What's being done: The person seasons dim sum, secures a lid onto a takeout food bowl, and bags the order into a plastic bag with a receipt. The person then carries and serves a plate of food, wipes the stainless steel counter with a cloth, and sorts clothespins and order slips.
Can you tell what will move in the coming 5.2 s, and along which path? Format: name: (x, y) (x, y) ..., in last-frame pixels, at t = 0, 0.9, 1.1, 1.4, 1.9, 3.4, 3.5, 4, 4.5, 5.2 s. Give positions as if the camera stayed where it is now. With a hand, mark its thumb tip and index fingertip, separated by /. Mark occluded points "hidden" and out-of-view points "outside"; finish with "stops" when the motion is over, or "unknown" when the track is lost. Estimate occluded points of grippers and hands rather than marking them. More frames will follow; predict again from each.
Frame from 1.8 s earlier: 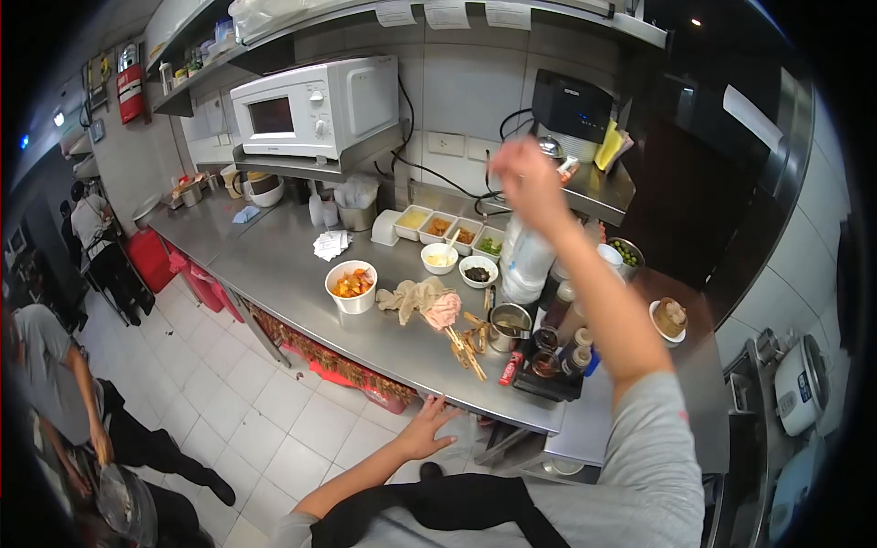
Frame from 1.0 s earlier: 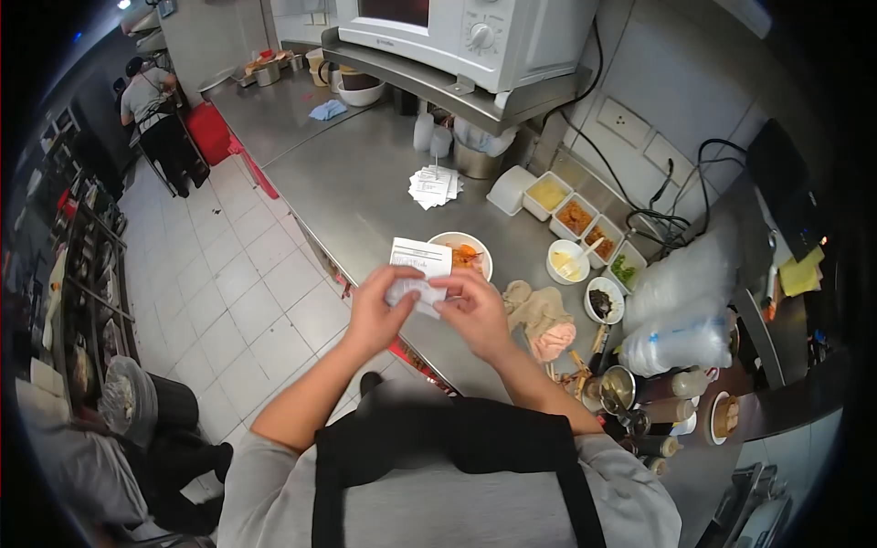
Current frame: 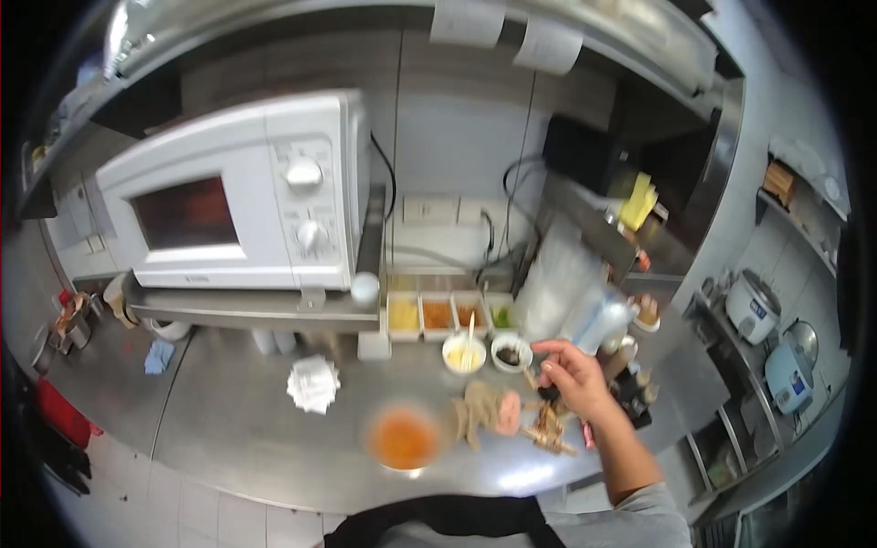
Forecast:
clear round plastic lid: hidden hidden hidden hidden hidden (528, 457) (561, 384) (668, 98) (643, 321) (559, 401)
clear round plastic lid: hidden hidden hidden hidden hidden hidden (499, 441) (604, 100) hidden hidden

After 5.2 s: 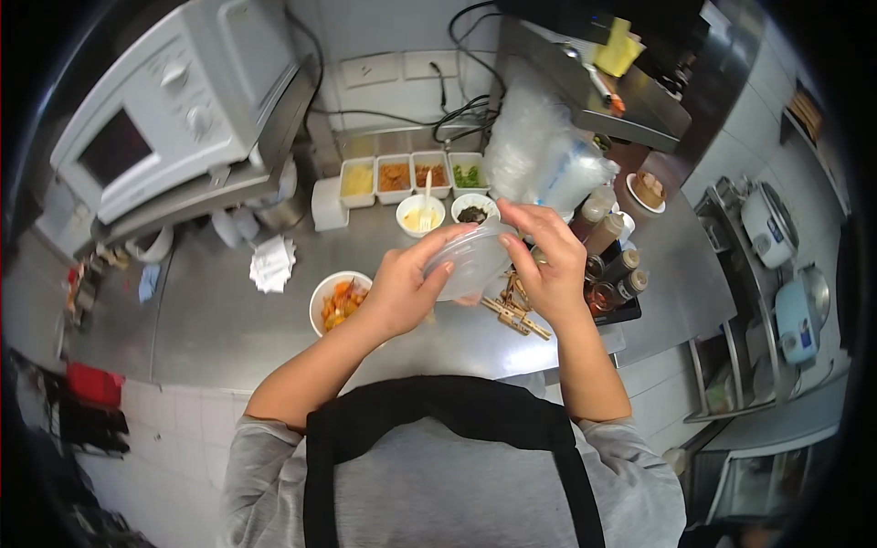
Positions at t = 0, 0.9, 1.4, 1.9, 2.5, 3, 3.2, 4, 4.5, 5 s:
white paper bowl of food: (340, 303) (340, 303) (340, 303) (340, 303) (340, 303) (340, 303) (340, 303) (352, 305) (376, 316) (361, 325)
clear round plastic lid: (469, 262) (405, 319) (389, 363) (483, 327) (508, 332) (395, 292) (339, 299) (356, 303) (376, 314) (362, 323)
left hand: (449, 265)/(470, 226) (390, 315)/(399, 290) (344, 251)/(347, 247) unknown
right hand: (508, 238)/(507, 207) (420, 294)/(417, 278) (427, 389)/(425, 380) (548, 331)/(559, 325) (572, 330)/(578, 327) (426, 272)/(424, 270) (353, 262)/(355, 262) (347, 300)/(350, 264) (604, 224)/(607, 217) (621, 265)/(633, 240)

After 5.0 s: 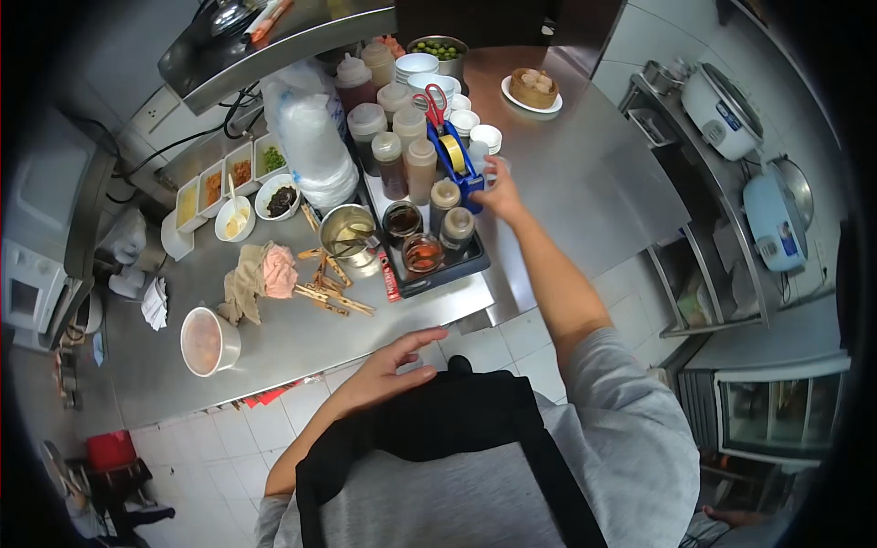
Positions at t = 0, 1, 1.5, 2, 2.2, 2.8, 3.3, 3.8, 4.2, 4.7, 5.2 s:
clear round plastic lid: (201, 341) (201, 341) (201, 341) (201, 341) (201, 341) (201, 341) (202, 359) stops
strip of clear tape: hidden hidden (550, 263) (212, 323) (192, 335) (216, 372) hidden hidden hidden hidden hidden
left hand: (435, 375)/(445, 333) (484, 174)/(497, 188) (491, 187)/(489, 187) (157, 318)/(137, 330) (166, 351)/(154, 364) (190, 385)/(174, 380) (172, 381)/(176, 363) (161, 435)/(161, 417) (160, 432)/(154, 419) (207, 399)/(179, 385) (191, 410)/(166, 401)
right hand: (468, 196)/(486, 158) (606, 234)/(616, 197) (562, 277)/(571, 254) (299, 313)/(288, 267) (224, 312)/(212, 288) (233, 346)/(234, 329) (185, 332)/(188, 312) unknown

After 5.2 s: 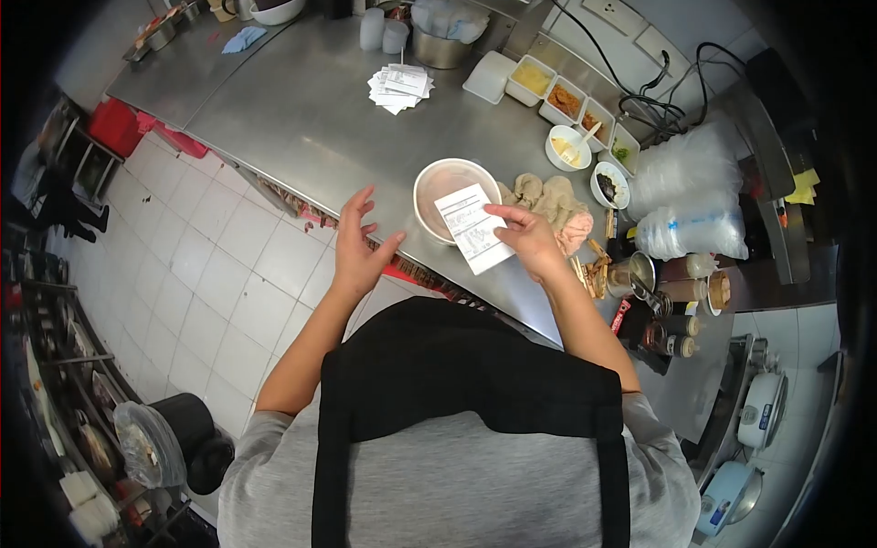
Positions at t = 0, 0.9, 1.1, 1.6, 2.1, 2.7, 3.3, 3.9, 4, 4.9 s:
red plastic bag: hidden hidden hidden hidden hidden (485, 343) (547, 386) (608, 333) (633, 324) (523, 430)
red plastic bag: hidden hidden hidden hidden hidden hidden hidden (564, 269) (530, 233) hidden
left hand: (399, 236)/(371, 189) (381, 245)/(362, 206) (396, 275)/(395, 266) (489, 324)/(499, 311) (493, 287)/(493, 279) (486, 372)/(483, 368) (552, 359)/(558, 319) (542, 220)/(542, 212) (455, 181)/(453, 161) (501, 306)/(503, 298)
right hand: (497, 238)/(486, 216) (509, 235)/(502, 212) (520, 222)/(518, 204) (581, 334)/(576, 322) (579, 342)/(581, 321) (575, 348)/(579, 326) (582, 369)/(577, 356) (685, 312)/(671, 304) (712, 329)/(702, 316) (518, 427)/(518, 420)

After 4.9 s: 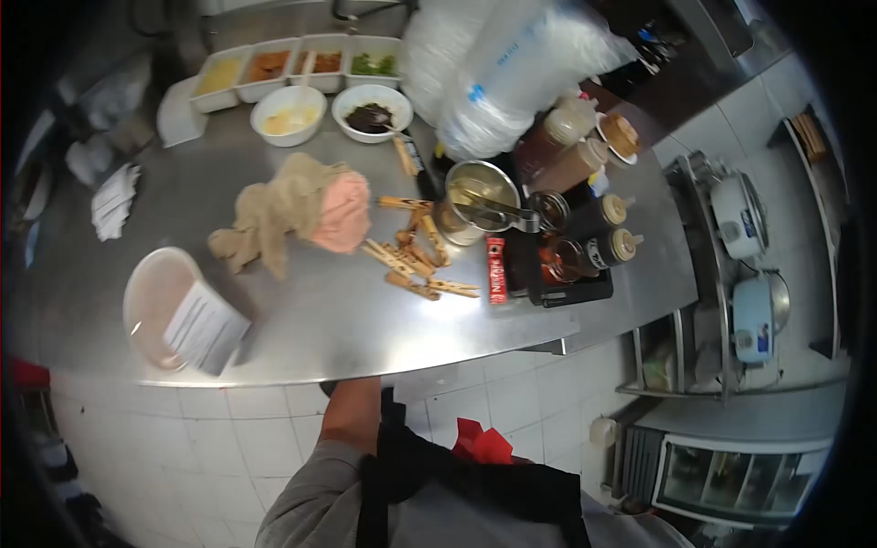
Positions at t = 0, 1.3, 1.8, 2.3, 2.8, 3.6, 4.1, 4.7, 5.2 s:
white paper bowl of food: (175, 310) (175, 310) (175, 310) (175, 310) (175, 310) (175, 310) (177, 305) (99, 321) (103, 307)
white printed receipt: (206, 329) (206, 329) (206, 329) (206, 329) (206, 329) (206, 329) (222, 306) (140, 338) (140, 336)
clear round plastic lid: (163, 306) (163, 306) (163, 306) (163, 306) (163, 306) (163, 306) (165, 305) (89, 317) (94, 308)
red plastic bag: (481, 443) (492, 391) (473, 399) (416, 351) (424, 375) (337, 373) (122, 334) (151, 313) (162, 285)
left hand: (376, 321)/(374, 311) (567, 455)/(564, 452) (523, 476)/(528, 468) (347, 357)/(370, 345) (430, 455)/(424, 431) (280, 529)/(290, 527) (77, 443)/(44, 405) (103, 375)/(73, 320) (100, 387)/(70, 327)
right hand: (472, 444)/(469, 435) (639, 422)/(688, 390) (563, 477)/(570, 472) (518, 455)/(513, 449) (531, 494)/(563, 480) (443, 393)/(395, 393) (162, 255)/(164, 258) (96, 273)/(97, 275) (103, 268)/(108, 256)

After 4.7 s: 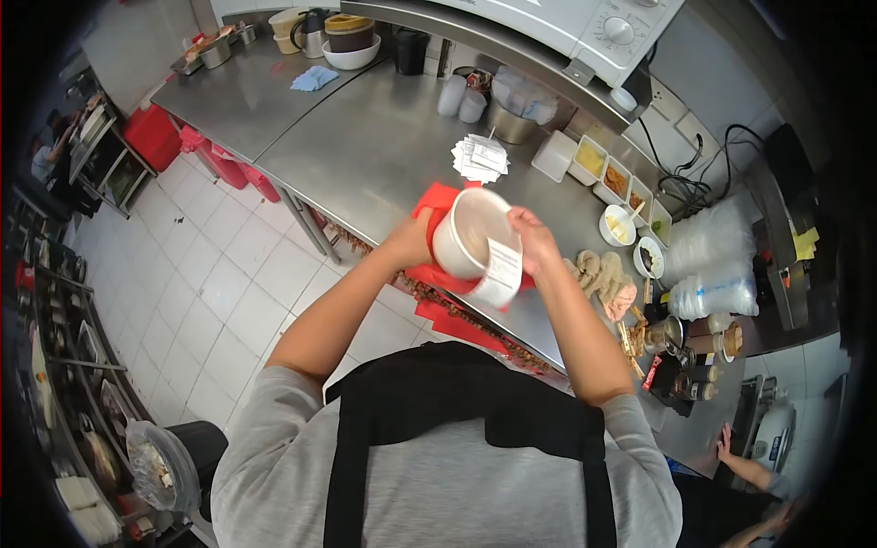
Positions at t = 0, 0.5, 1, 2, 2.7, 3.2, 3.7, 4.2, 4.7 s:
white paper bowl of food: (476, 234) (458, 222) (468, 206) hidden hidden hidden hidden hidden hidden
white printed receipt: (499, 273) (468, 264) hidden hidden hidden hidden hidden hidden hidden
clear round plastic lid: (484, 229) (460, 217) hidden hidden hidden hidden hidden hidden hidden
red plastic bag: (441, 247) (474, 241) (465, 201) (774, 413) (765, 364) (786, 352) hidden hidden hidden
left hand: (430, 261)/(429, 203) (418, 264)/(417, 201) (410, 101)/(406, 62) (605, 227)/(614, 201) (597, 342)/(599, 347) (524, 336)/(518, 327) (482, 448)/(478, 428) (336, 510)/(323, 504) (222, 458)/(219, 457)
right hand: (508, 213)/(505, 213) (491, 207)/(493, 202) (567, 142)/(570, 132) unknown

